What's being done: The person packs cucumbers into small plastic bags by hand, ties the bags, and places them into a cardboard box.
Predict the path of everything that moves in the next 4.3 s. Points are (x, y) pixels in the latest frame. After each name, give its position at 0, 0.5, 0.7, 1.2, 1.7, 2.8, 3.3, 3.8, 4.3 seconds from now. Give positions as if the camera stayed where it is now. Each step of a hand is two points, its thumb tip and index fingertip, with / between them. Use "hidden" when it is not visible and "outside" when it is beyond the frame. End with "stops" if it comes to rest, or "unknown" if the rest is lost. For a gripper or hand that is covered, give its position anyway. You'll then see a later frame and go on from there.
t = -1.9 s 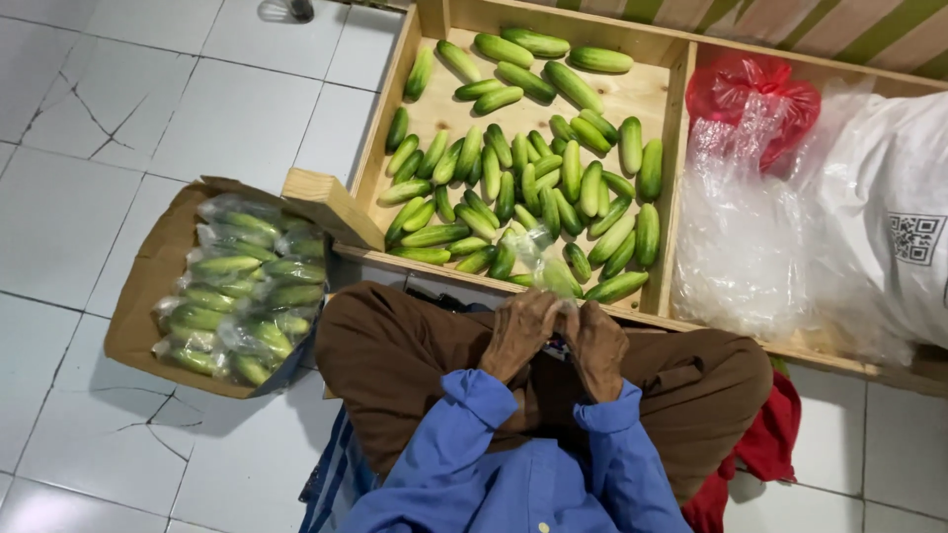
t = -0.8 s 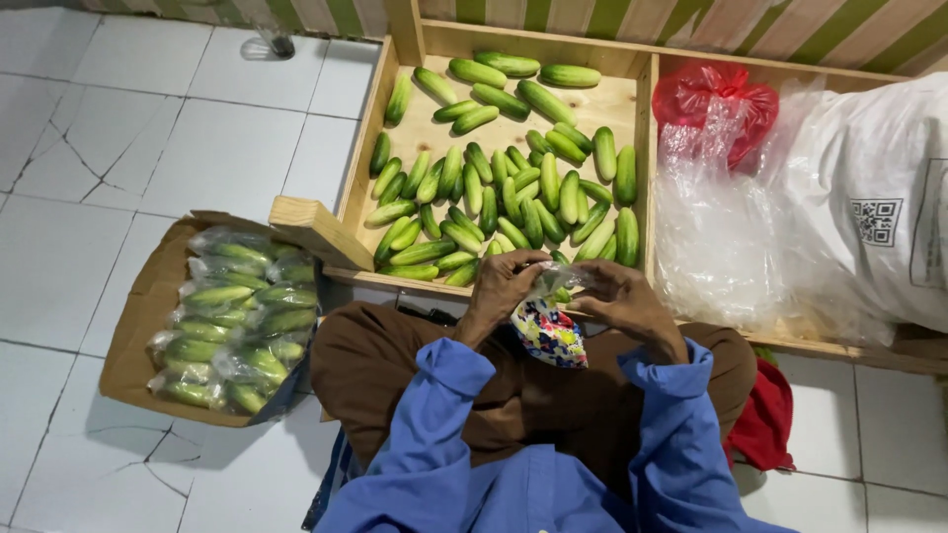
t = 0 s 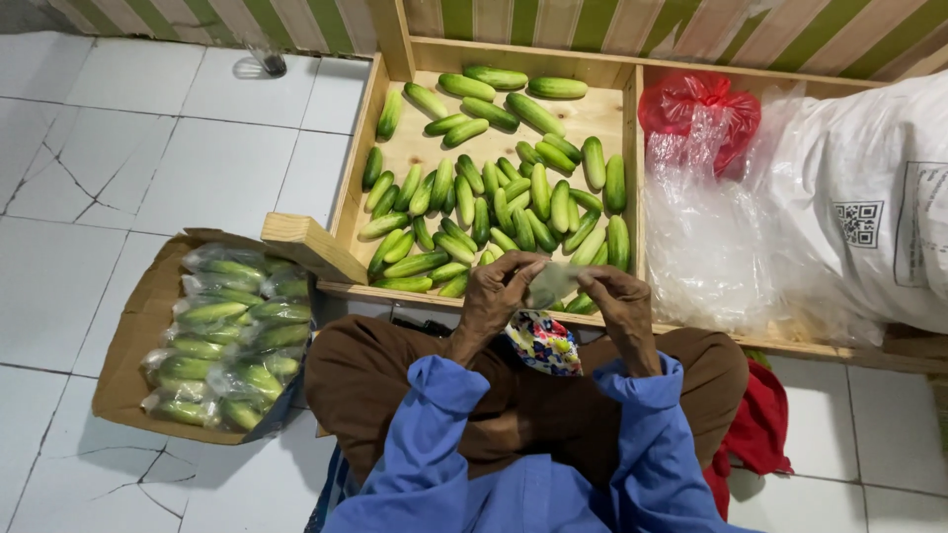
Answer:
small clear plastic bag of cucumbers: (551, 286) (552, 287) (557, 283) (553, 289) (543, 296) (552, 298) (526, 316) (528, 323) (537, 318)
left hand: (540, 263)/(546, 264) (535, 259)/(545, 271) (538, 262)/(548, 274) (551, 264)/(540, 264) (556, 268)/(542, 278) (562, 285)/(565, 271) (556, 294)/(556, 266) (551, 297)/(555, 290) (552, 285)/(554, 284)
right hand: (574, 276)/(575, 270) (583, 269)/(575, 260) (587, 270)/(581, 260) (566, 277)/(571, 267) (555, 287)/(570, 250) (560, 285)/(568, 273) (548, 314)/(549, 288) (553, 301)/(553, 284) (552, 293)/(551, 273)

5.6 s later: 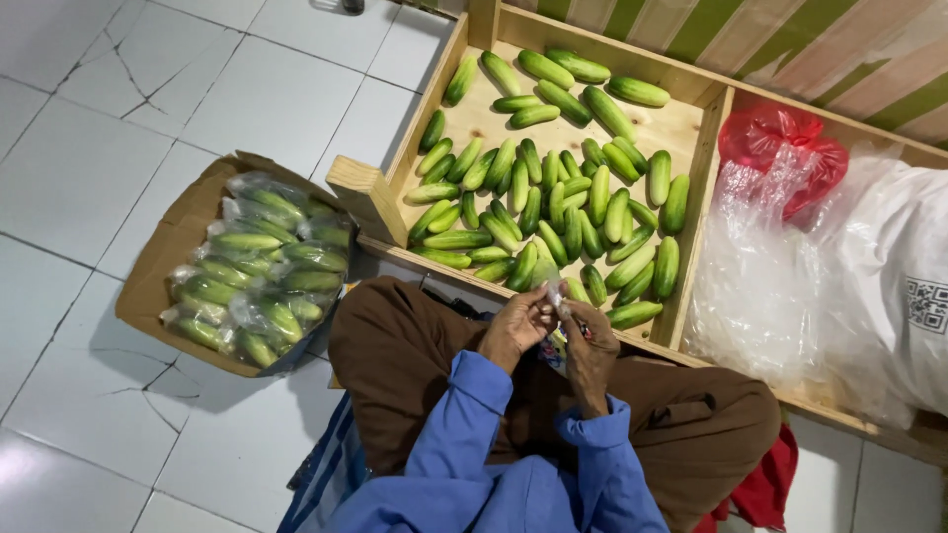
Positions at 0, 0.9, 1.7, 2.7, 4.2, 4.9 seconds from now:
small clear plastic bag of cucumbers: (548, 284) (535, 279) (533, 279) (535, 275) (528, 273) (520, 267)
left hand: (553, 285)/(549, 291) (529, 284)/(532, 276) (528, 265)/(537, 258) (536, 248)/(537, 243) (517, 255)/(520, 265) (519, 253)/(519, 254)
right hand: (560, 310)/(564, 306) (534, 285)/(531, 282) (542, 266)/(552, 258) (538, 257)/(542, 251) (529, 256)/(532, 251) (515, 264)/(518, 253)

